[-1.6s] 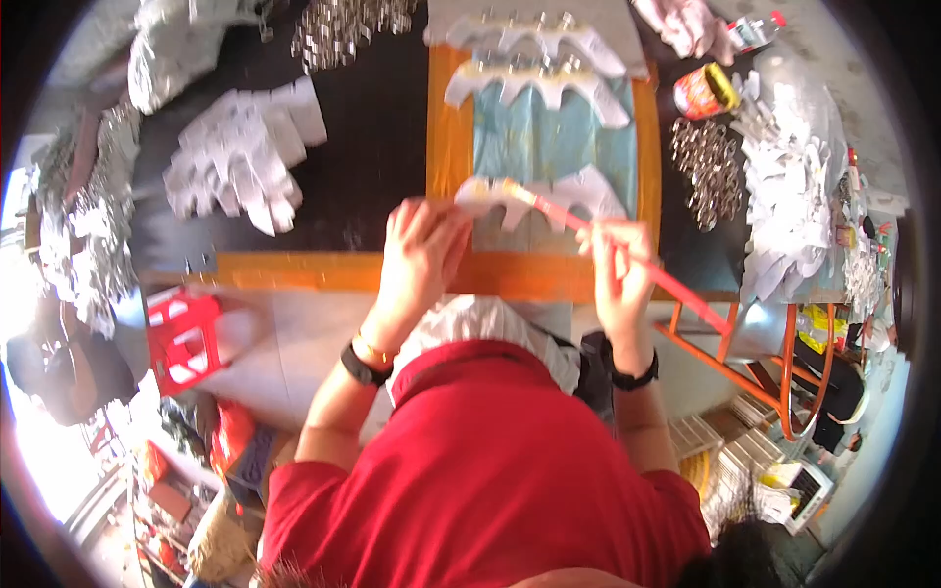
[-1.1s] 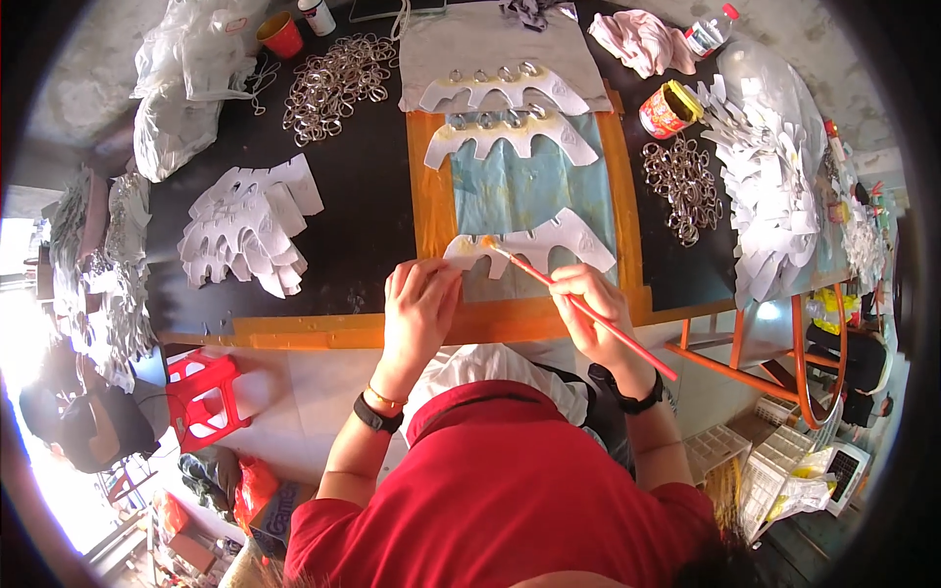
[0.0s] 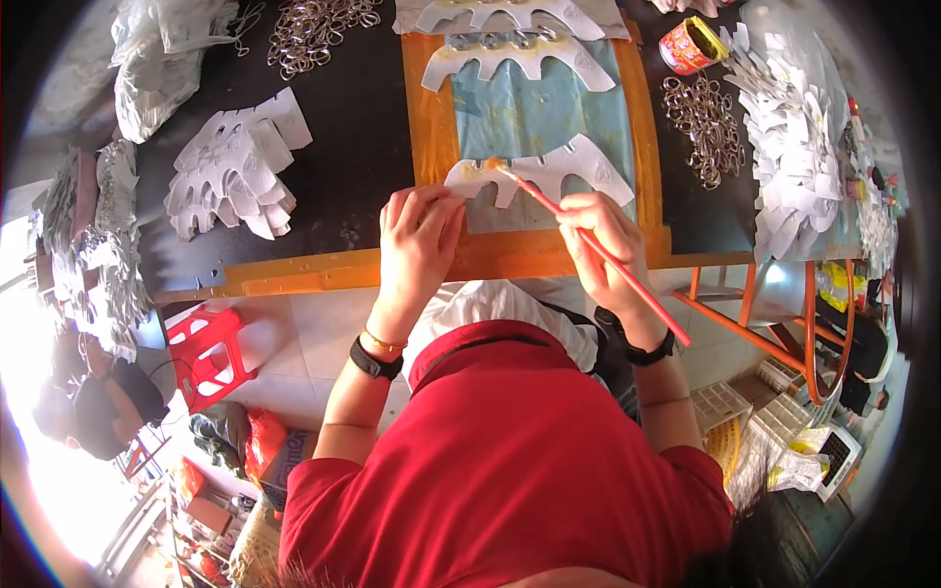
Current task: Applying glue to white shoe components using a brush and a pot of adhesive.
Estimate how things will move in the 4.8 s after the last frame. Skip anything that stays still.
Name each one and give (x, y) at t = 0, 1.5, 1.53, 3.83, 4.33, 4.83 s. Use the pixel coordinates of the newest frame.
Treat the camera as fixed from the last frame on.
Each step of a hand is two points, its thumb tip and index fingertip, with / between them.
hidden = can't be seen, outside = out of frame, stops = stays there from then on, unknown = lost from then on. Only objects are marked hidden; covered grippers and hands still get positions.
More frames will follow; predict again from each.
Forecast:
red-handled glue brush: (590, 241) (579, 233) (576, 235) (757, 68) (754, 109) (745, 113)
right hand: (567, 229)/(571, 226) (541, 219)/(543, 216) (541, 218)/(544, 215) (727, 49)/(726, 58) (755, 97)/(747, 97) (766, 128)/(756, 114)

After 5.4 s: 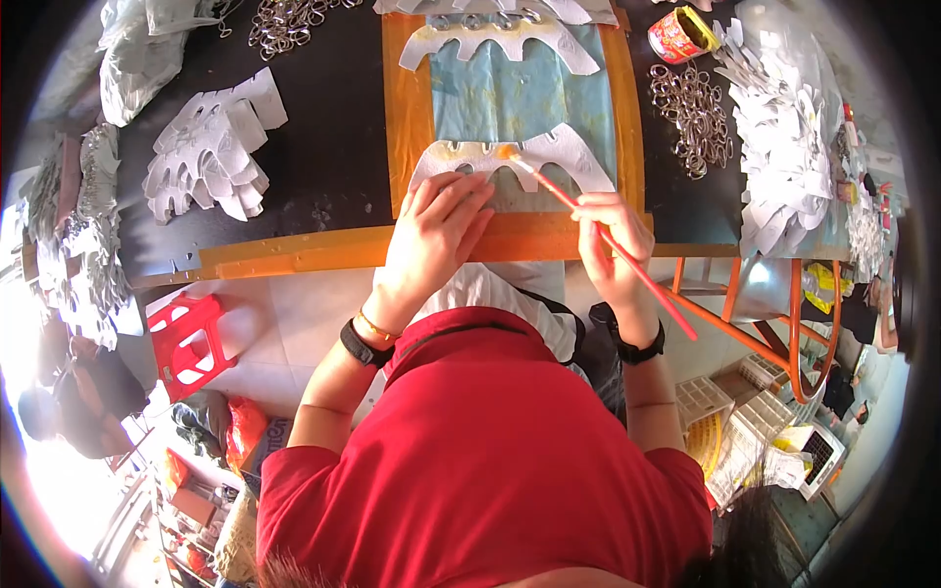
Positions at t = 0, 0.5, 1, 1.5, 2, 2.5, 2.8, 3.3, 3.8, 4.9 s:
red-handled glue brush: (603, 232) (605, 231) (596, 241) (585, 227) (570, 225) (583, 242) (585, 239) (597, 234) (584, 252) (606, 248)
right hand: (582, 220)/(584, 215) (586, 218)/(585, 213) (573, 224)/(575, 223) (559, 209)/(560, 205) (541, 209)/(542, 205) (557, 223)/(559, 220) (562, 222)/(563, 217) (573, 218)/(575, 213) (568, 236)/(570, 229) (594, 231)/(595, 224)

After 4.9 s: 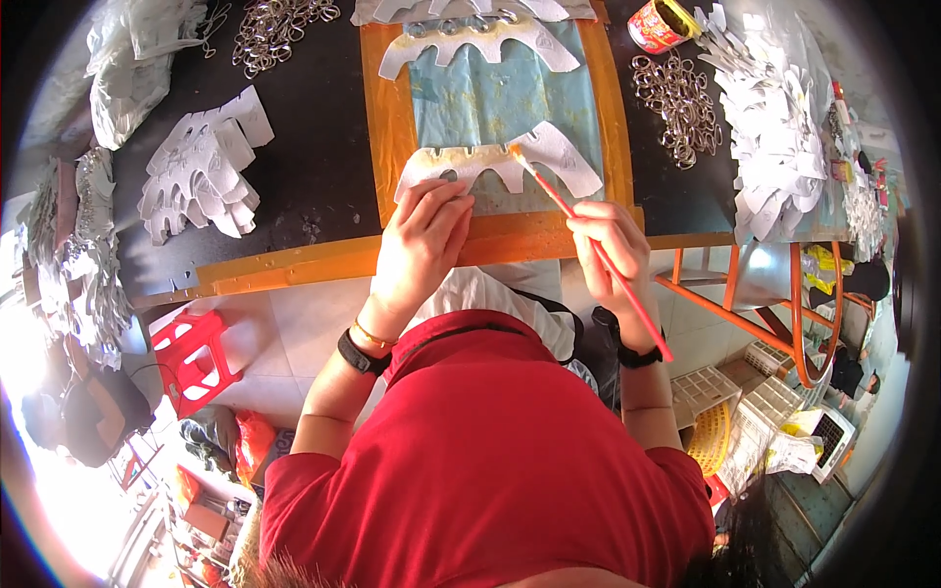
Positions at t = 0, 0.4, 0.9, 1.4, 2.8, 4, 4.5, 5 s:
red-handled glue brush: (595, 245) (603, 242) (616, 234) (704, 163) (717, 93) (603, 238) (612, 242) (607, 252)
left hand: (463, 213)/(469, 199) (463, 211)/(469, 199) (477, 203)/(483, 191) (514, 212)/(521, 188) (509, 222)/(519, 201) (514, 216)/(525, 194) stops
right hand: (582, 229)/(582, 222) (584, 224)/(584, 217) (593, 215)/(595, 212) (716, 160)/(704, 152) (719, 86)/(710, 85) (581, 218)/(580, 213) (593, 219)/(593, 213) (591, 224)/(589, 219)

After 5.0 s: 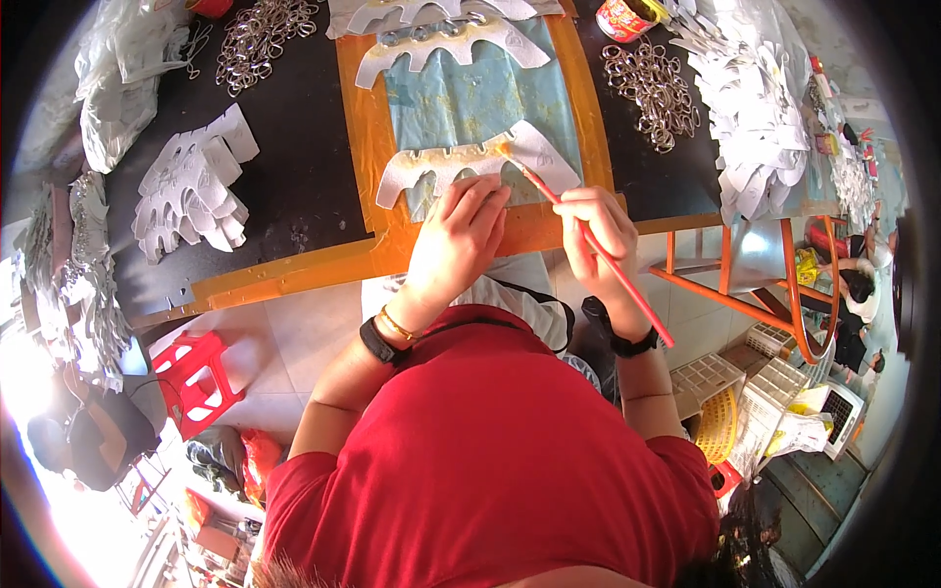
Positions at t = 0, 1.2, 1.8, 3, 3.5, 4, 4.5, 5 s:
right hand: (572, 214)/(569, 209) (582, 216)/(573, 210) (585, 217)/(576, 209) (584, 230)/(579, 225) (588, 227)/(583, 221) (590, 221)/(583, 214) (557, 234)/(550, 231) (568, 232)/(562, 229)

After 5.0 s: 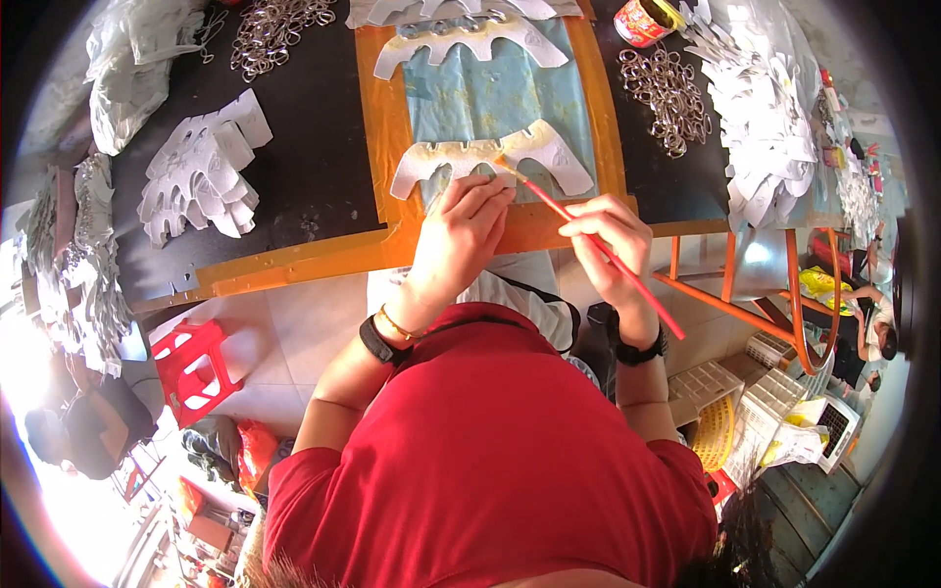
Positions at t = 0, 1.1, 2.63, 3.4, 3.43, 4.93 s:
red-handled glue brush: (594, 240) (545, 233) (524, 225) (561, 232) (566, 231) (595, 146)
left hand: (500, 209)/(511, 191) (427, 206)/(434, 187) (419, 203)/(424, 187) (419, 204)/(425, 189) (419, 204)/(424, 189) (397, 203)/(394, 209)
right hand: (579, 230)/(574, 227) (529, 224)/(520, 220) (505, 215)/(496, 212) (544, 222)/(535, 222) (550, 220)/(541, 220) (564, 164)/(573, 153)

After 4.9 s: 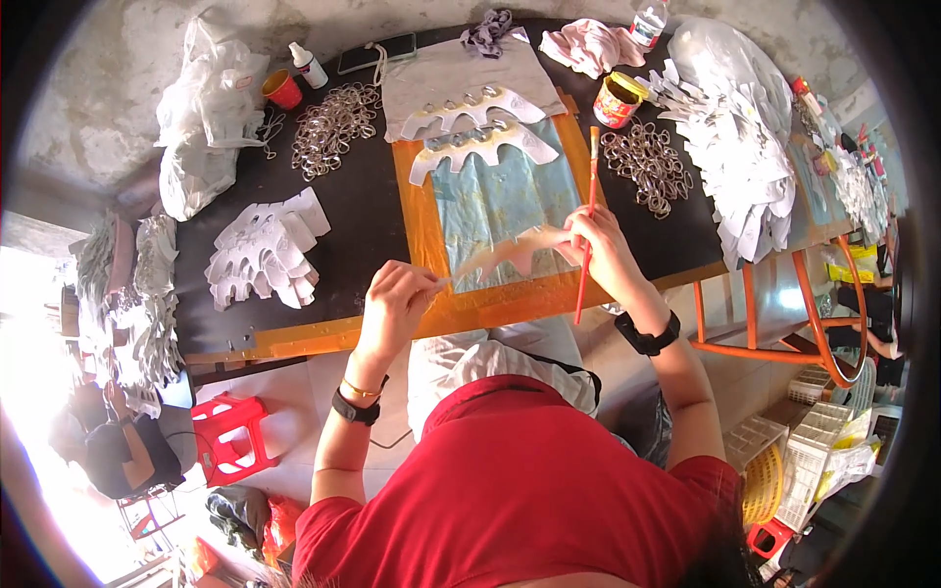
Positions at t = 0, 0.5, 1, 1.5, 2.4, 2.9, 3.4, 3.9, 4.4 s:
red-handled glue brush: (590, 223) (555, 154) (651, 216) (697, 297) (613, 144) (624, 146) (593, 139) stops
white scalloped shoe piece: (512, 251) (485, 182) (496, 183) stops
left hand: (432, 285)/(429, 289) (425, 203)/(416, 193) (554, 201)/(550, 197) (652, 201)/(647, 185) (506, 153)/(501, 148) (506, 153)/(501, 149) (505, 154)/(501, 152) (506, 163)/(502, 155) (509, 164)/(501, 154)
right hand: (567, 244)/(572, 233) (543, 164)/(547, 170) (639, 234)/(621, 210) (682, 297)/(672, 267) (598, 161)/(582, 155) (583, 150)/(576, 155) (556, 146)/(552, 148) stops

